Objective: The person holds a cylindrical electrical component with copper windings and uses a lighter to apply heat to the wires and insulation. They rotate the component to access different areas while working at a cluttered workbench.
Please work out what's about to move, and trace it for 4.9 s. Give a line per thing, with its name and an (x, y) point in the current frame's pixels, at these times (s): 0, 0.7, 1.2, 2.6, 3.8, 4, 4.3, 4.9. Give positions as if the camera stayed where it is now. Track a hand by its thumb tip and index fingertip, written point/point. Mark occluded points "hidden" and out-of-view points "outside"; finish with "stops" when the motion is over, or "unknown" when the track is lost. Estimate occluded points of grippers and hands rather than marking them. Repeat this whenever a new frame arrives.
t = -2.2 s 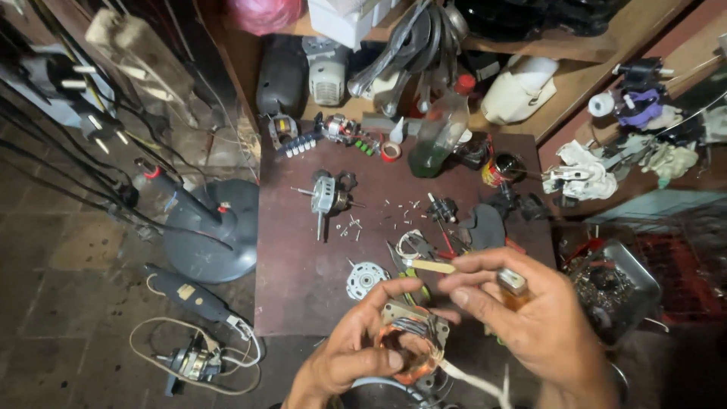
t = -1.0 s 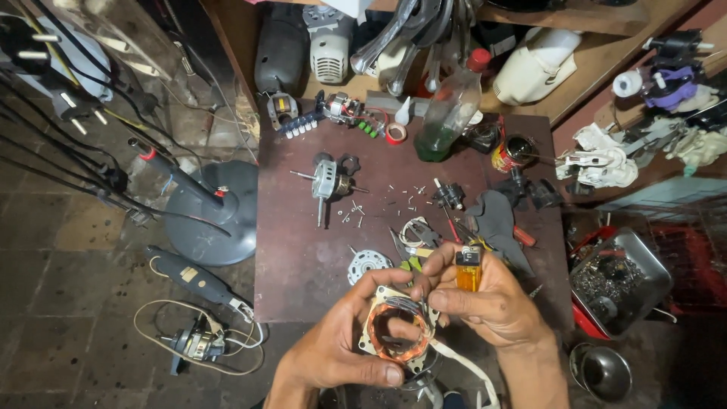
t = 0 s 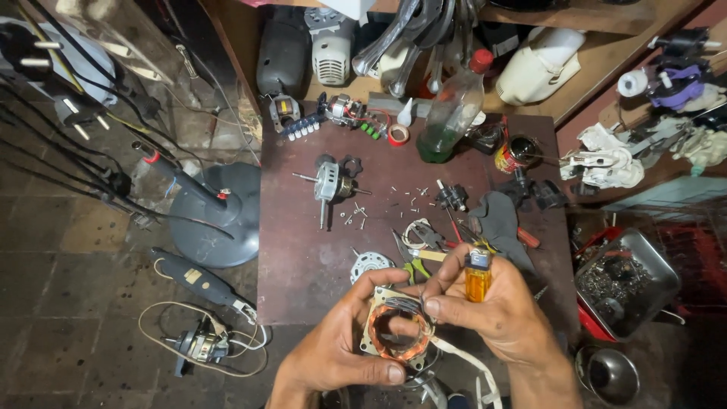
copper-wound motor stator with white cable: (399, 329) (401, 326) (405, 329) (385, 297) (395, 301) (395, 300) (397, 293) (387, 296)
orange lighter: (477, 277) (486, 277) (478, 272) (514, 291) (506, 306) (503, 311) (478, 315) (463, 327)
left hand: (399, 369)/(410, 279) (405, 364)/(412, 276) (401, 370)/(417, 279) (398, 338)/(386, 264) (414, 332)/(391, 276) (413, 331)/(390, 275) (421, 316)/(392, 272) (417, 312)/(382, 271)
right hand: (427, 306)/(441, 285) (433, 294)/(448, 279) (429, 296)/(439, 276) (454, 306)/(460, 279) (458, 304)/(454, 293) (454, 309)/(454, 295) (411, 317)/(440, 306) (417, 304)/(426, 316)

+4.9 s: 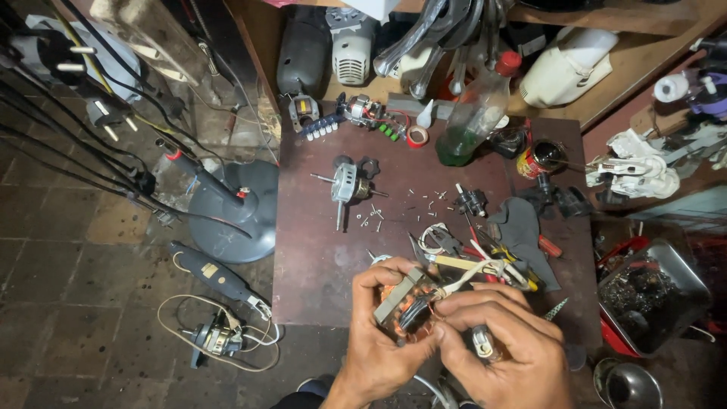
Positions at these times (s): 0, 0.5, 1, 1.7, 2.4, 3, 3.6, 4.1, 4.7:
copper-wound motor stator with white cable: (407, 308) (410, 316) (413, 318) (409, 322) (410, 316) (411, 295) (442, 309) (439, 297) (438, 297)
orange lighter: (485, 344) (486, 363) (489, 374) (483, 381) (496, 358) (459, 313) (510, 298) (501, 291) (493, 294)
left hand: (438, 326)/(402, 282) (437, 338)/(401, 294) (443, 346)/(404, 297) (438, 347)/(398, 301) (445, 332)/(393, 302) (448, 328)/(383, 288) (432, 344)/(424, 276) (442, 346)/(409, 253) (446, 342)/(412, 266)
right hand: (437, 318)/(446, 331) (443, 331)/(448, 348) (449, 342)/(448, 353) (441, 347)/(436, 361) (442, 344)/(449, 338) (405, 343)/(430, 259) (462, 356)/(455, 271) (455, 335)/(451, 258) (455, 325)/(448, 254)

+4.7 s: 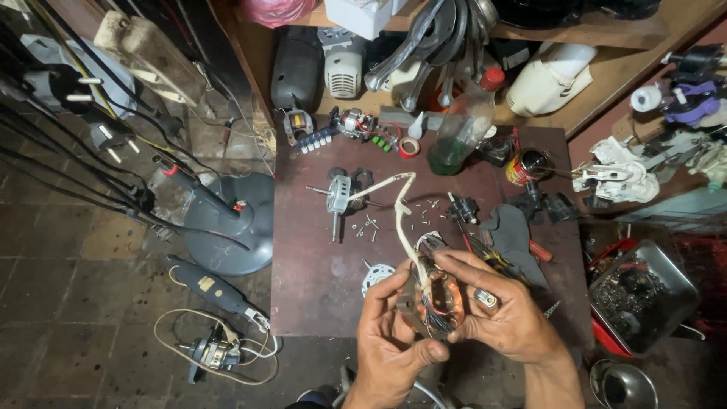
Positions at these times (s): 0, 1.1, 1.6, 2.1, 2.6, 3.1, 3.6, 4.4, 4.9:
copper-wound motor stator with white cable: (432, 303) (424, 301) (418, 297) (418, 297) (425, 303) (421, 301) (415, 296) (412, 295) (409, 292)
orange lighter: (484, 299) (491, 294) (499, 319) (503, 318) (507, 331) (506, 324) (491, 353) (489, 346) (493, 355)
left hand: (440, 347)/(406, 275) (446, 348)/(391, 284) (441, 338)/(383, 285) (442, 338)/(385, 283) (448, 347)/(397, 286) (449, 340)/(396, 289) (434, 325)/(384, 286) (435, 325)/(381, 285) (428, 329)/(375, 281)
right hand: (449, 331)/(440, 261) (443, 328)/(442, 267) (443, 324)/(451, 313) (449, 323)/(449, 306) (450, 325)/(447, 315) (453, 317)/(455, 310) (436, 339)/(432, 323) (434, 330)/(433, 320) (434, 335)/(432, 328)

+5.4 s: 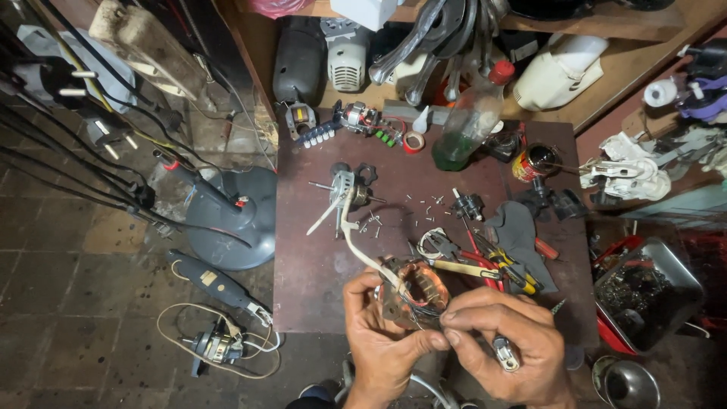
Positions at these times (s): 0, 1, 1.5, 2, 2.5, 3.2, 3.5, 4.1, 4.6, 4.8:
copper-wound motor stator with white cable: (416, 293) (412, 294) (422, 298) (428, 302) (426, 316) (421, 319) stops
orange lighter: (505, 353) (501, 357) (505, 357) (504, 369) (494, 394) (518, 394) (518, 396) (519, 399) hidden hidden
left hand: (440, 338)/(382, 281) (415, 337)/(394, 275) (425, 334)/(402, 277) (418, 334)/(408, 270) (409, 346)/(421, 270) (384, 325)/(429, 290) (382, 324)/(426, 292) (380, 311)/(450, 298) (380, 310)/(451, 300) (382, 309)/(458, 295)
right hand: (449, 332)/(443, 322) (448, 324)/(467, 314) (447, 321)/(467, 321) (439, 332)/(462, 333) (433, 349)/(450, 361) (459, 357)/(465, 361) (455, 359)/(465, 358) (459, 358)/(464, 366) (453, 368)/(457, 372) (452, 388)/(458, 378)

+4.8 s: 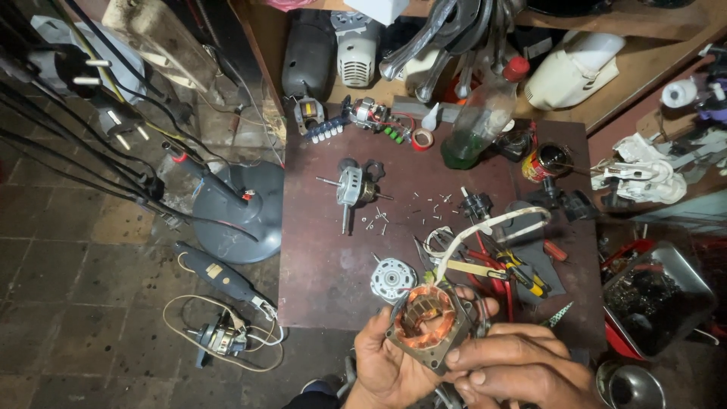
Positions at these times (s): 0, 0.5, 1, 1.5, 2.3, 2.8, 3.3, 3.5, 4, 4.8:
copper-wound motor stator with white cable: (428, 323) (428, 327) (428, 325) (436, 323) (454, 338) (463, 343) (458, 337) (463, 334) stops
orange lighter: hidden hidden hidden (568, 378) (525, 353) (521, 355) (580, 348) (590, 362) (583, 376) (583, 368)
left hand: (390, 307)/(466, 295) (388, 310)/(464, 295) (389, 309)/(464, 293) (396, 312)/(463, 311) (418, 328)/(463, 311) (436, 333)/(473, 296) (425, 328)/(459, 290) (430, 327)/(467, 288) (436, 327)/(463, 284) (443, 329)/(468, 283)
right hand: (462, 389)/(468, 379) (460, 400)/(471, 384) (479, 366)/(492, 365) (502, 341)/(517, 342) (494, 326)/(464, 297) (497, 338)/(459, 313) (517, 345)/(537, 337) (523, 350)/(540, 341) (527, 355)/(543, 345) (528, 347)/(543, 339)

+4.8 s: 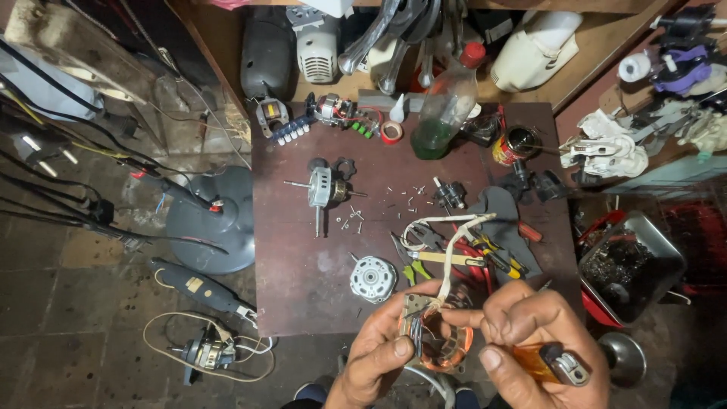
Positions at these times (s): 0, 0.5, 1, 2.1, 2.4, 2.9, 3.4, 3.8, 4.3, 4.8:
copper-wound motor stator with white cable: (435, 335) (435, 334) (430, 336) (423, 325) (420, 329) (417, 334) (418, 335) (417, 335) (413, 330) (411, 329)
orange lighter: (548, 364) (540, 360) (525, 335) (486, 334) (478, 340) (487, 338) (490, 338) (488, 338) (466, 355) (463, 359)
left hand: (411, 334)/(438, 281) (408, 330)/(436, 279) (417, 341)/(443, 285) (396, 315)/(431, 300) (391, 313)/(432, 289) (385, 318)/(433, 284) (389, 323)/(430, 278) (389, 322)/(428, 276) (396, 329)/(432, 274) (394, 331)/(432, 275)
right hand: (494, 347)/(508, 337) (483, 342)/(495, 334) (452, 331)/(492, 311) (447, 317)/(440, 297) (453, 322)/(430, 295) (455, 317)/(436, 302) (455, 318)/(442, 306) (450, 319)/(441, 304) (423, 332)/(425, 334) (429, 325)/(426, 334)

